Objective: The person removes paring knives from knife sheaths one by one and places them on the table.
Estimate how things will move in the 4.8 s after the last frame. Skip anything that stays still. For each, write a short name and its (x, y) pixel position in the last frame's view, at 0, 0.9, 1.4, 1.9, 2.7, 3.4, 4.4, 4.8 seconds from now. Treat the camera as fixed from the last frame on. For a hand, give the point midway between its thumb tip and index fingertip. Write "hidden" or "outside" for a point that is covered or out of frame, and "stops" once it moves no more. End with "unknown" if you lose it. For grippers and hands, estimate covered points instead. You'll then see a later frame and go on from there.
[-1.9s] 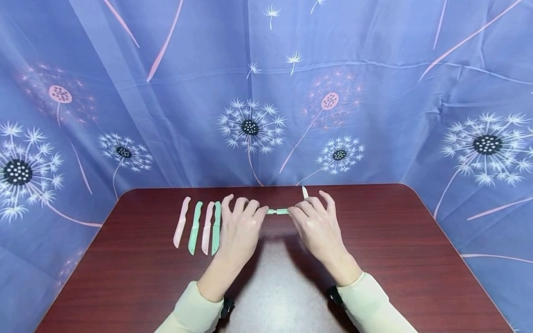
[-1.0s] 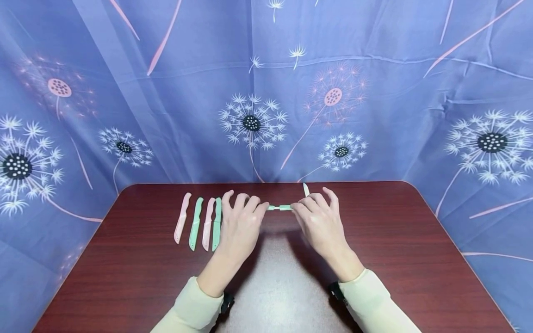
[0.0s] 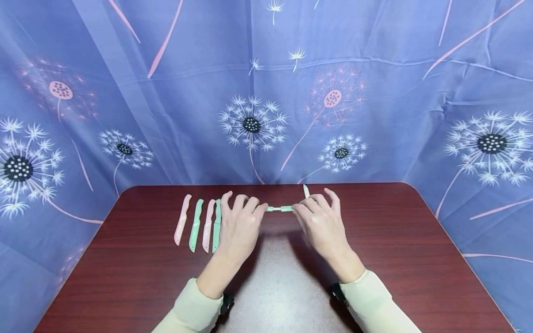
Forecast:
green knife sheath: (290, 209) (291, 207) (291, 208) (292, 207) (293, 207) (293, 207) (298, 204) (300, 203)
left hand: (265, 206) (263, 205) (262, 205) (263, 205) (261, 204) (260, 204) (256, 203) (255, 202)
right hand: (297, 209) (298, 208) (299, 207) (299, 207) (300, 206) (301, 206) (305, 204) (306, 204)

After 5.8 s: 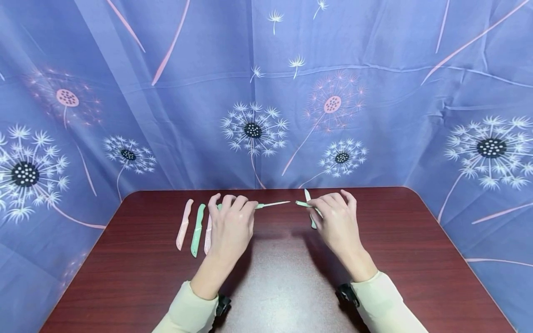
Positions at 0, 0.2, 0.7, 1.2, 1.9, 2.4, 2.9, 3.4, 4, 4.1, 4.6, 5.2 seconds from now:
green paring knife: (263, 205) (263, 206) (264, 205) (266, 205) (275, 201) (277, 199) (286, 201) (293, 205) (296, 206) stops
left hand: (257, 205) (257, 205) (259, 207) (261, 208) (273, 206) (279, 203) (288, 205) (295, 206) (298, 210) stops

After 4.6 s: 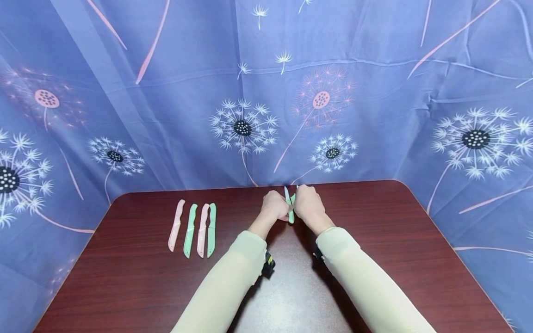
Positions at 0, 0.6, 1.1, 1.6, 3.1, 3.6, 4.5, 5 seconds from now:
green paring knife with sheath: (212, 228) (212, 228) (212, 228) (212, 228) (212, 228) (212, 228) (215, 240) (218, 232)
left hand: (293, 206) (291, 210) (292, 209) (293, 206) (242, 200) (221, 208) (218, 209) (224, 214)
right hand: (302, 200) (302, 202) (301, 202) (302, 202) (282, 209) (269, 224) (258, 233) (253, 230)

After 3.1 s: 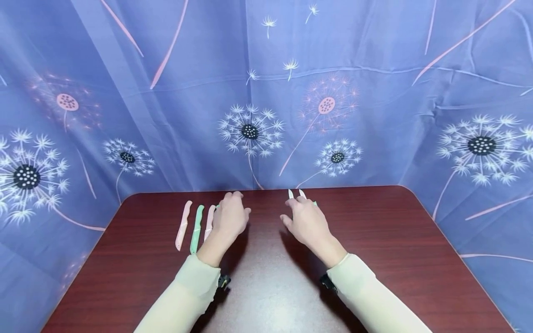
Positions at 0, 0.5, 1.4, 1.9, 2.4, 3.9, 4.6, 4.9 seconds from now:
green paring knife with sheath: (220, 228) (220, 228) (223, 236) (226, 229) (226, 228) (230, 224) (241, 220) (249, 218)
left hand: (248, 202) (227, 209) (224, 210) (230, 216) (229, 215) (235, 207) (238, 197) (242, 195)
right hand: (287, 211) (274, 226) (263, 234) (258, 232) (247, 229) (239, 231) (249, 229) (257, 228)

